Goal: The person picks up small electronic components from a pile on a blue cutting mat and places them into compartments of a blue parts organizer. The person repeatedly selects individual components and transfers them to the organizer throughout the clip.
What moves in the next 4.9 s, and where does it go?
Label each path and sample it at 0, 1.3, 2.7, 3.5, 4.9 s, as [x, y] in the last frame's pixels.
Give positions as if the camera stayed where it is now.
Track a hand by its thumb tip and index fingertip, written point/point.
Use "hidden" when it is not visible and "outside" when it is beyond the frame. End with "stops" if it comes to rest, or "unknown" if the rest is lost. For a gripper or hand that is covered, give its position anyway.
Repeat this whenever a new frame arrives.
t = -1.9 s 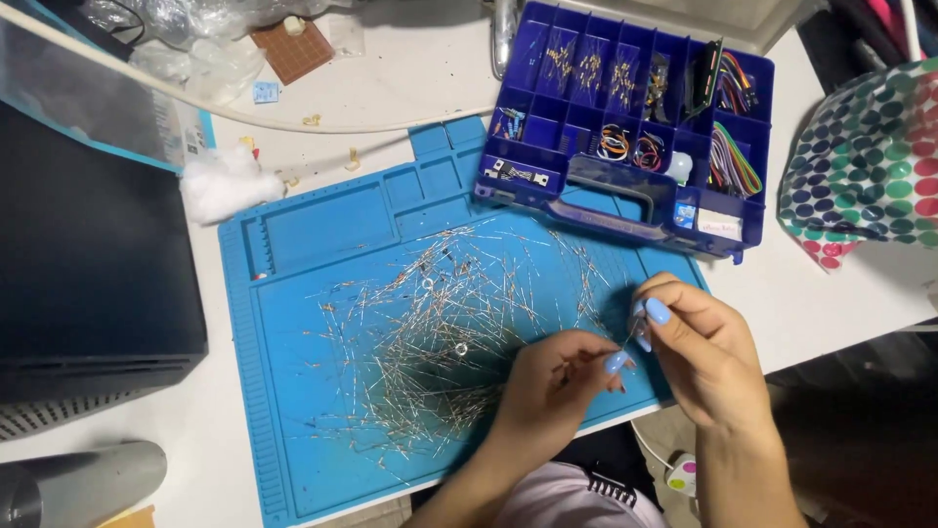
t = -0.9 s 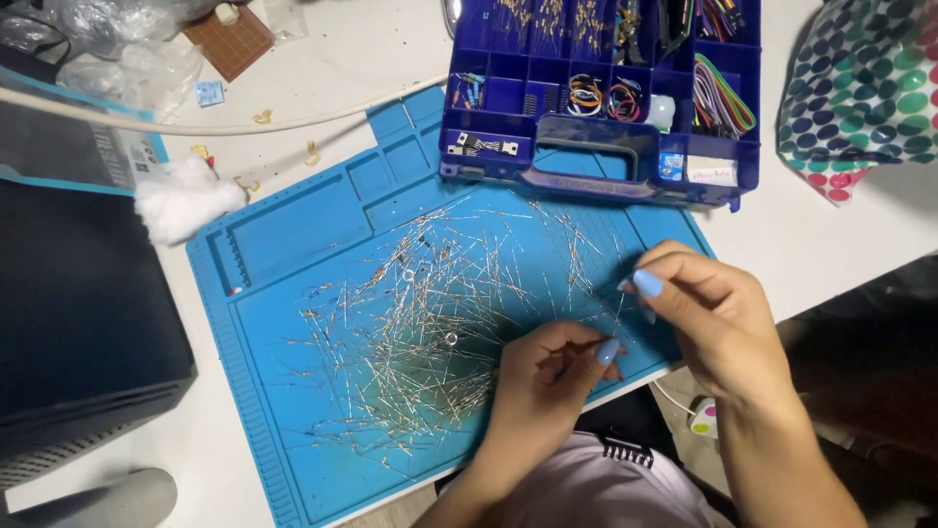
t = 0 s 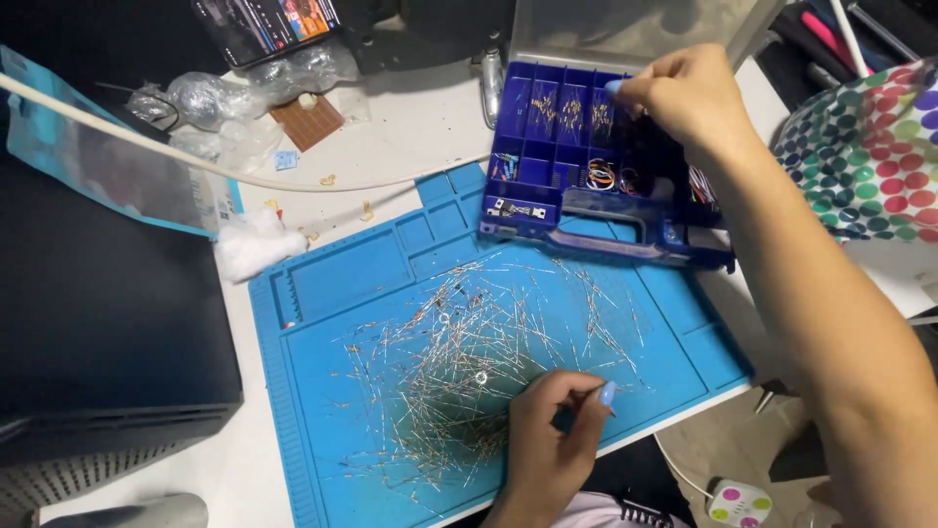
left hand: [610, 388]/[614, 404] [496, 414]/[475, 367] [529, 408]/[511, 401] [542, 405]/[536, 399] [509, 354]/[513, 355]
right hand: [614, 89]/[628, 110] [513, 412]/[487, 363] [577, 402]/[573, 382] [574, 399]/[569, 388] [579, 190]/[587, 186]

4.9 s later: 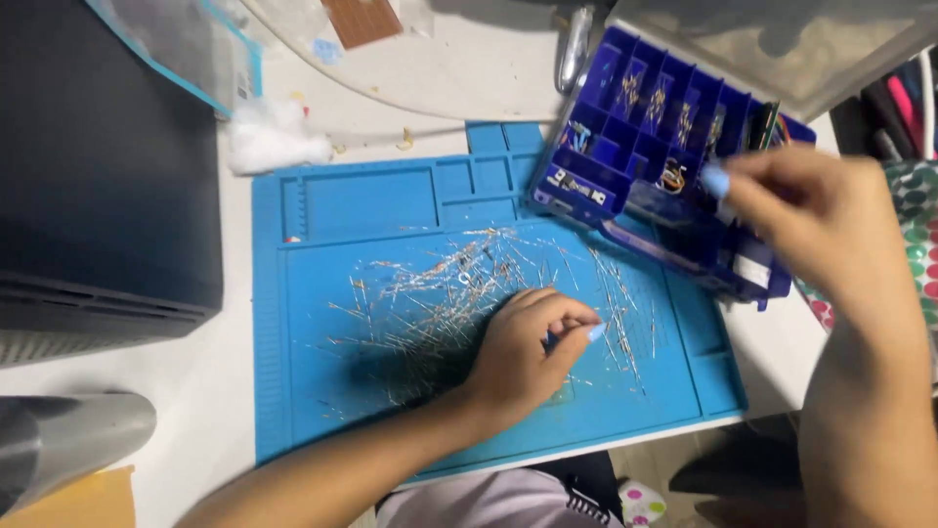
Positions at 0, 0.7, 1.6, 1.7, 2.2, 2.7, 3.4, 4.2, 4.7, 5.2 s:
small wire-lead component: hidden hidden [640, 375] [642, 368] [669, 307] hidden hidden hidden hidden hidden
left hand: [596, 329]/[596, 331] [596, 383]/[583, 383] [632, 379]/[634, 393] [630, 377]/[632, 396] [630, 365]/[639, 378] [619, 328]/[620, 334] [572, 331]/[575, 333] [533, 376]/[531, 395] [538, 378]/[540, 391] [556, 385]/[554, 400]
right hand: [717, 182]/[720, 181] [648, 421]/[646, 403] [652, 381]/[644, 374] [655, 371]/[646, 375] [685, 282]/[691, 290] [716, 68]/[718, 91] [651, 395]/[652, 374] [615, 392]/[612, 381] [601, 397]/[598, 381] [614, 403]/[610, 389]

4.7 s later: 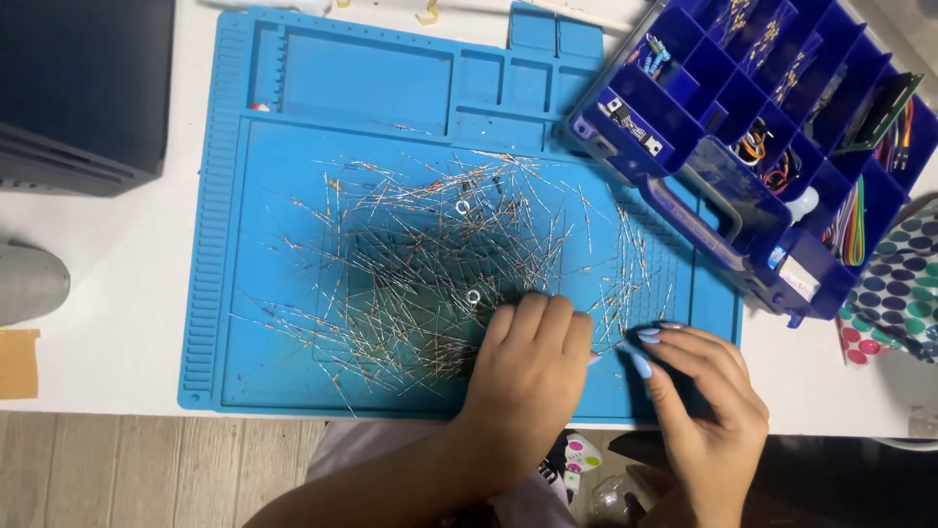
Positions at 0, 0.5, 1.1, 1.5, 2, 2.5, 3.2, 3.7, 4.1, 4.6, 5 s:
small wire-lead component: hidden [614, 351] [681, 368] [917, 178] hidden hidden hidden hidden hidden hidden hidden
small wire-lead component: hidden hidden hidden hidden hidden hidden [651, 341] [664, 359] [881, 183] hidden hidden
left hand: [578, 325]/[576, 340] [599, 337]/[591, 353] [670, 383]/[674, 384] [669, 362]/[665, 364] [591, 310]/[588, 295] [570, 315]/[582, 322] [637, 342]/[640, 350] [657, 373]/[659, 379] [651, 353]/[655, 361] [607, 287]/[609, 292] [593, 302]/[598, 292]
right hand: [645, 363]/[646, 345] [656, 372]/[654, 356] [697, 360]/[687, 368] outside [832, 92]/[844, 82] [646, 327]/[634, 297] [665, 337]/[655, 342] [679, 346]/[669, 358] [896, 158]/[901, 160] outside [643, 286]/[647, 256]

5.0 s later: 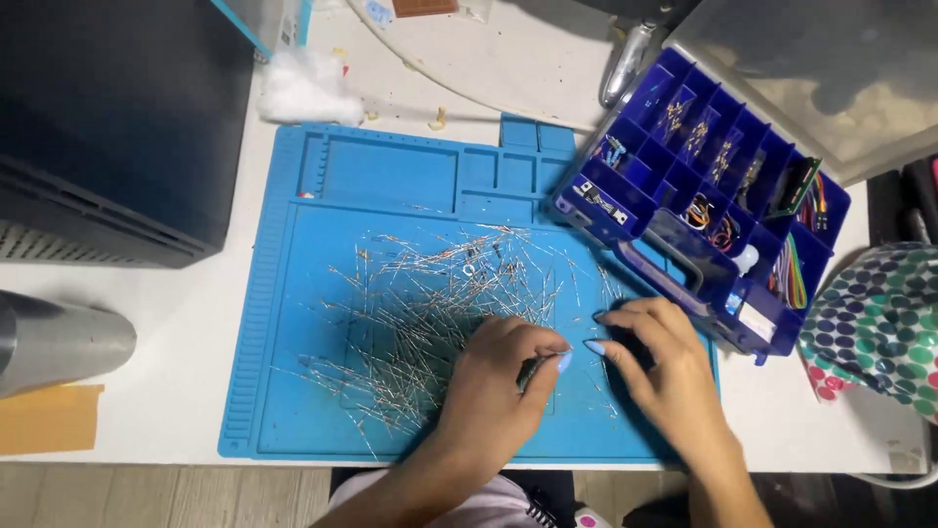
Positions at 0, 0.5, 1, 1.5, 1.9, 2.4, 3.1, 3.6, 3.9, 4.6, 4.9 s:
small wire-lead component: hidden hidden [580, 360] [604, 387] [607, 396] [643, 424] [754, 281] hidden hidden hidden hidden
left hand: [558, 360]/[561, 352] [556, 370]/[552, 348] [566, 368]/[550, 371] [606, 392]/[592, 389] [596, 401]/[589, 408] [608, 437]/[608, 433] [600, 409]/[588, 382] [562, 380]/[567, 370] [551, 403]/[567, 409] [572, 412]/[555, 409] [550, 406]/[557, 413]
right hand: [601, 345]/[603, 319] [594, 344]/[595, 343] [609, 363]/[601, 353] [620, 379]/[617, 385] [615, 397]/[608, 392] [662, 417]/[651, 423] [755, 255]/[762, 268] [755, 165]/[762, 156] [650, 399]/[640, 381] [600, 429]/[603, 406] [604, 414]/[603, 411]

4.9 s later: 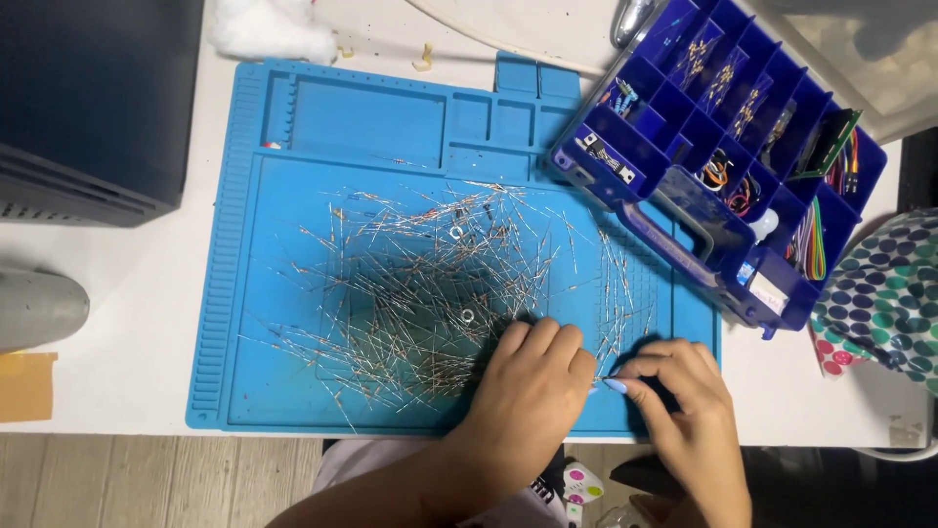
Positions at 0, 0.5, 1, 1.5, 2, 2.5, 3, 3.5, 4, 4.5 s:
small wire-lead component: hidden [620, 374] [638, 358] [644, 381] [654, 374] [667, 376] [660, 378] [844, 110] hidden hidden
left hand: [565, 371]/[572, 379] [586, 378]/[576, 385] [589, 385]/[595, 392] [637, 387]/[635, 387] [639, 385]/[652, 388] [649, 384]/[655, 378] [648, 386]/[650, 398] [641, 385]/[645, 389] [596, 353]/[603, 353] [513, 328]/[518, 299]
right hand: [623, 381]/[621, 378] [647, 375]/[649, 377] [663, 372]/[659, 367] [657, 390]/[650, 371] [667, 379]/[657, 373] [678, 370]/[669, 372] [673, 372]/[669, 373] [872, 96]/[869, 105] outside [574, 377]/[560, 318]

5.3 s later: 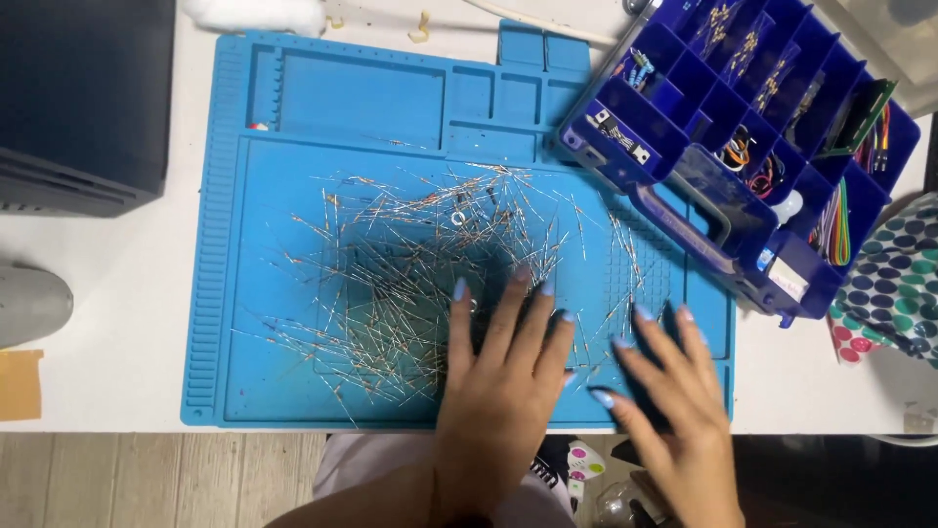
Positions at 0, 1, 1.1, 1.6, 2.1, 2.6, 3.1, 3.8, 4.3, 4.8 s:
small wire-lead component: hidden hidden hidden hidden hidden [633, 397] [664, 426] [664, 436] [672, 432] [665, 437]
left hand: [575, 368]/[566, 322] [586, 361]/[573, 377] [576, 355]/[572, 382] [589, 360]/[578, 372] [591, 366]/[586, 396] [630, 386]/[612, 388] [651, 420]/[652, 417] [634, 432]/[647, 437] [638, 418]/[637, 439] [641, 423]/[636, 450]
right hand: [605, 400]/[620, 340] [625, 391]/[626, 382] [626, 391]/[625, 384] [616, 404]/[616, 383] [657, 395]/[652, 385] [664, 425]/[662, 387] [689, 432]/[678, 417] [676, 440]/[670, 434] [713, 452]/[711, 398] [677, 439]/[665, 437]

